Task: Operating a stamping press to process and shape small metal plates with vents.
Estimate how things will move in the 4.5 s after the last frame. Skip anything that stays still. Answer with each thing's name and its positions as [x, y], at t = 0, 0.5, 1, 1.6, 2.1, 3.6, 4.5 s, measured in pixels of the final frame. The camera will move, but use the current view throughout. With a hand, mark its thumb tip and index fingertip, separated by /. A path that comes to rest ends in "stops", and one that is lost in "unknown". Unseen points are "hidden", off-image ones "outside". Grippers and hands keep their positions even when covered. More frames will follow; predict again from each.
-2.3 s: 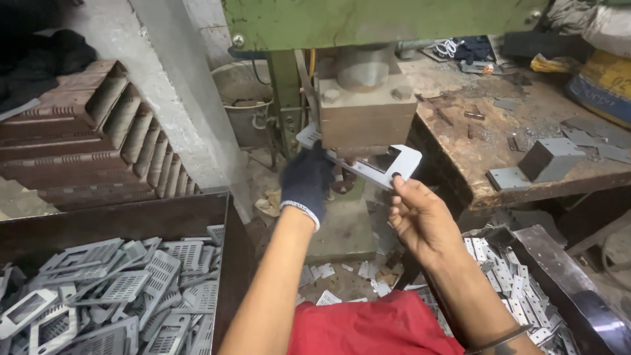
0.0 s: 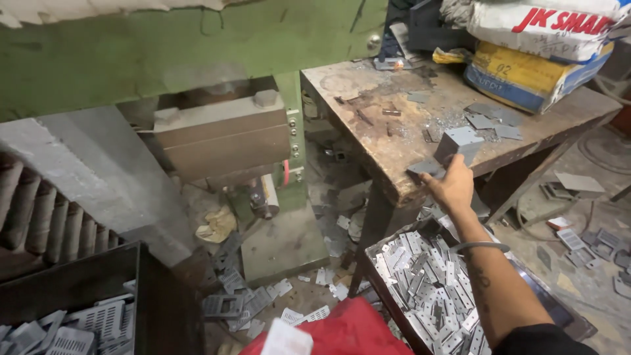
vented metal plate with rectangular opening: hidden hidden [293, 290] [301, 259] [301, 274] [315, 270] [299, 256]
small gray metal plate with holes: [426, 168] [423, 169] [422, 173] [421, 171] [442, 147] [391, 184] [306, 275]
right hand: [422, 176]/[449, 163] [423, 180]/[449, 165] [421, 185]/[444, 168] [417, 184]/[443, 163] [455, 150]/[444, 152] [411, 200]/[408, 189] [342, 279]/[328, 252]

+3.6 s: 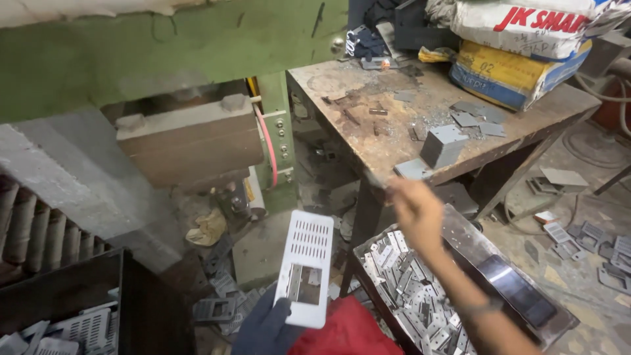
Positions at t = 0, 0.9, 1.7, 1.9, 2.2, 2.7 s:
vented metal plate with rectangular opening: [305, 268] [287, 254] stops
small gray metal plate with holes: [377, 180] [293, 274] [288, 272] stops
left hand: [283, 301]/[291, 284] [273, 294]/[280, 272] [263, 292]/[271, 276] stops
right hand: [396, 195]/[392, 185] [330, 275]/[315, 248] [311, 252]/[307, 246] stops

